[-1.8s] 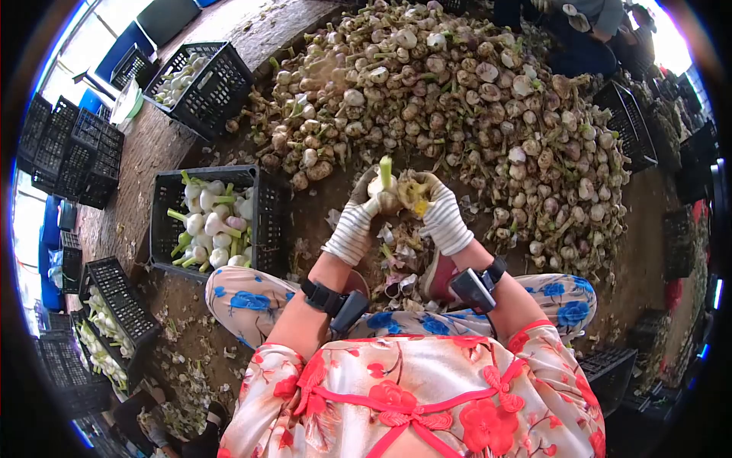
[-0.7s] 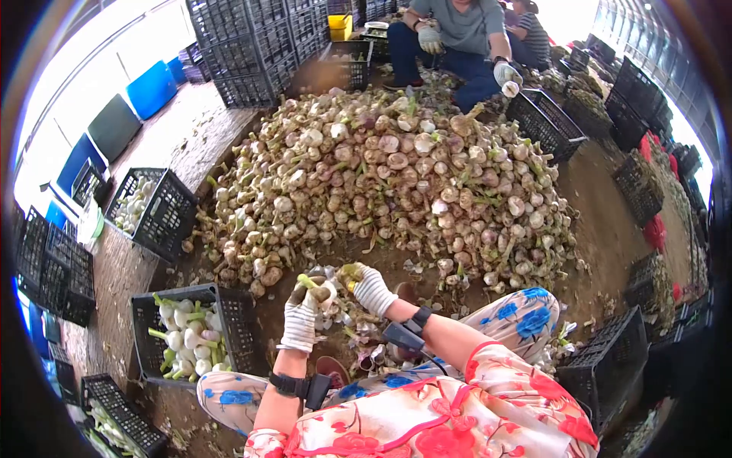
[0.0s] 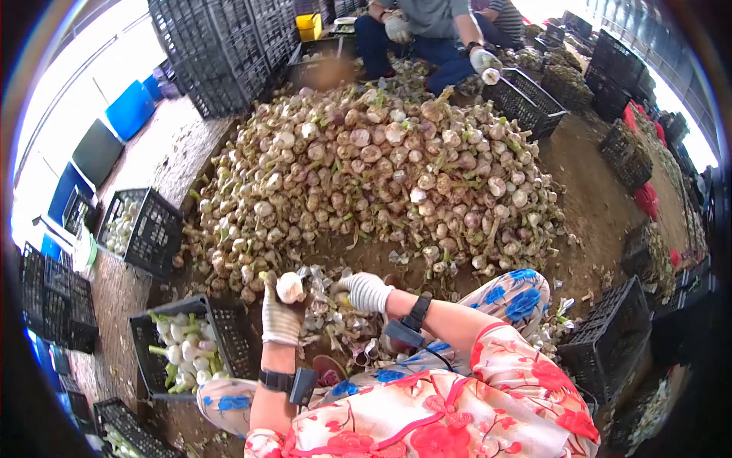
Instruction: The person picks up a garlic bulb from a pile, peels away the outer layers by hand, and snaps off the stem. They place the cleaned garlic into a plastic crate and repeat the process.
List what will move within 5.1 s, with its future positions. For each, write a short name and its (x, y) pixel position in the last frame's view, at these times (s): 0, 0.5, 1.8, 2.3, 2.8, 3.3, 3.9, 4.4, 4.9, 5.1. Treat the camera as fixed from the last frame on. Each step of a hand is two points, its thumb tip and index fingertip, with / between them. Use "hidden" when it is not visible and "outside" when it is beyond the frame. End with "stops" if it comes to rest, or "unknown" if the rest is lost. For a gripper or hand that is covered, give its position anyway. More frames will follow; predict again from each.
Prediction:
garlic bulb with pinkish skin: hidden hidden hidden hidden hidden (302, 264) (309, 280) (314, 291) (314, 278) (322, 283)
left hand: (268, 271)/(288, 275) (275, 277)/(286, 274) (166, 266)/(182, 263) (279, 286)/(271, 275) (282, 283)/(281, 278) (281, 264)/(296, 267) (307, 324)/(294, 324) (305, 299)/(313, 304) (335, 288)/(303, 263) (332, 287)/(318, 267)
right hand: (341, 298)/(342, 291) (302, 302)/(297, 280) (344, 301)/(349, 297) (330, 210)/(339, 196) (332, 200)/(341, 192) (312, 260)/(317, 257) (333, 298)/(333, 294) (314, 304)/(314, 288) (321, 260)/(317, 268) (336, 265)/(329, 272)

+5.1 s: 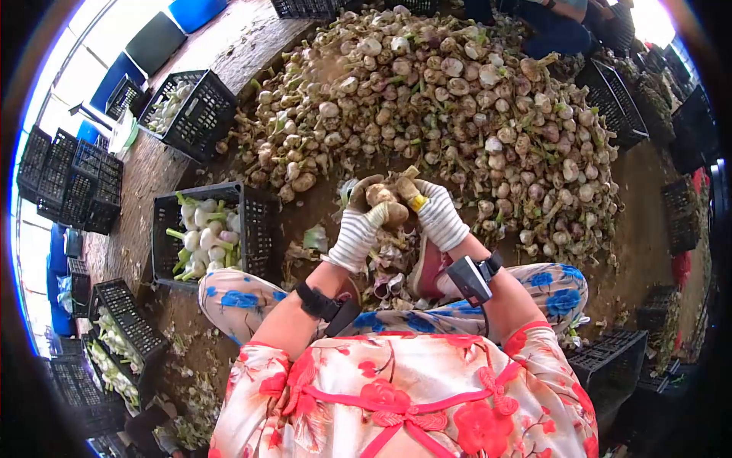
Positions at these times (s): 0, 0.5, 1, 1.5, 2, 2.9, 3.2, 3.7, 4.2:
garlic bulb with pinkish skin: (381, 197) (377, 199) (356, 192) (367, 200) (374, 205) (366, 206) (349, 191) (344, 194) (341, 203)
left hand: (392, 204)/(382, 179) (382, 206)/(376, 180) (347, 183)/(367, 174) (365, 209)/(369, 183) (367, 210)/(371, 186) (354, 201)/(359, 187) (323, 180)/(336, 177) (320, 184)/(340, 184) (321, 200)/(334, 200)
right hand: (404, 181)/(391, 188) (399, 189)/(392, 192) (396, 189)/(389, 185) (386, 192)/(386, 182) (395, 193)/(396, 183) (386, 205)/(386, 201) (402, 222)/(401, 218) (367, 202)/(363, 205) (354, 218)/(359, 211)

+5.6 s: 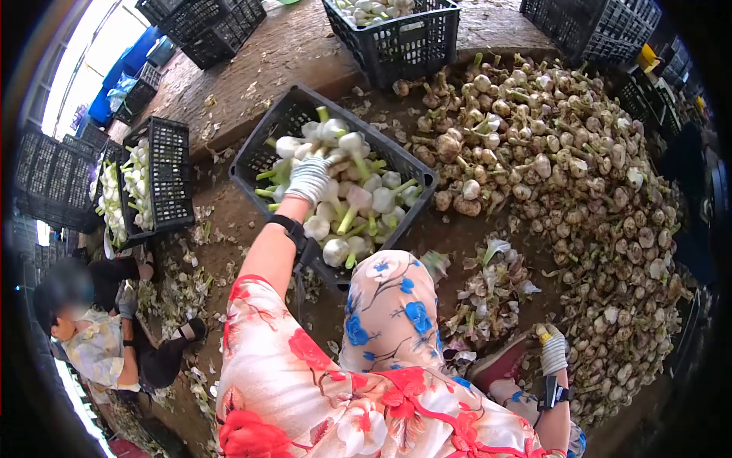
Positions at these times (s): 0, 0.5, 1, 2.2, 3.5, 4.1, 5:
round garlic bulb with green stem: hidden hidden hidden (556, 350) (545, 352) (544, 341) (545, 340)
left hand: (333, 172)/(339, 158) (348, 166)/(341, 139) (366, 152)/(358, 130) (556, 364)/(566, 335) (548, 354)/(552, 331) (554, 318)/(561, 335) (545, 353)/(555, 318)
right hand: (541, 325)/(537, 328) (535, 325)/(534, 327) (582, 309)/(587, 305) (577, 347)/(564, 336) (560, 357)/(554, 347) (553, 348)/(556, 338) (566, 345)/(565, 330)

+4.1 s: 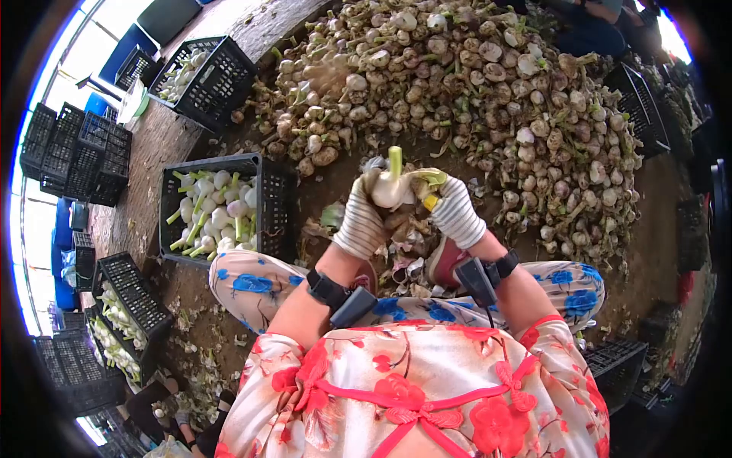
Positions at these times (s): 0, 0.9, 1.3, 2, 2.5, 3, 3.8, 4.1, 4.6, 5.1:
round garlic bulb with green stem: (391, 190) (395, 189) (402, 189) (368, 174) (389, 181) (245, 69) hidden hidden hidden hidden
garlic bulb with long dry stem: hidden hidden hidden hidden hidden hidden hidden hidden (381, 171) (388, 197)
left hand: (371, 166)/(404, 174) (397, 198)/(393, 168) (395, 195)/(395, 174) (348, 168)/(365, 165) (363, 171)/(357, 156) (329, 172)/(330, 164) (373, 189)/(374, 178) (379, 183)/(379, 174) (372, 162)/(383, 152) (372, 180)/(393, 179)
right hand: (414, 190)/(409, 181) (416, 177)/(417, 169) (418, 189)/(418, 187) (402, 188)/(407, 180) (385, 177)/(378, 167) (305, 81)/(296, 90) (512, 142)/(517, 124) (513, 155)/(514, 137) (416, 153)/(409, 148) (409, 183)/(402, 184)

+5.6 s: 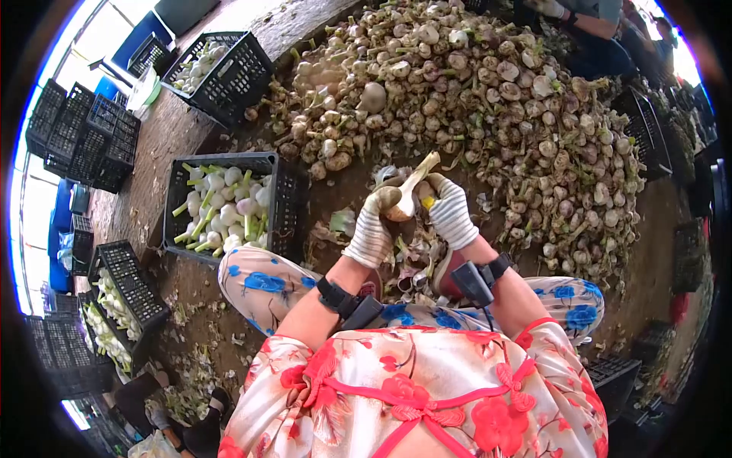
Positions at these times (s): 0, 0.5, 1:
garlic bulb with long dry stem: (399, 205) (397, 196) (395, 183)
left hand: (392, 188)/(406, 178) (415, 205)/(402, 175) (412, 196)/(395, 164)

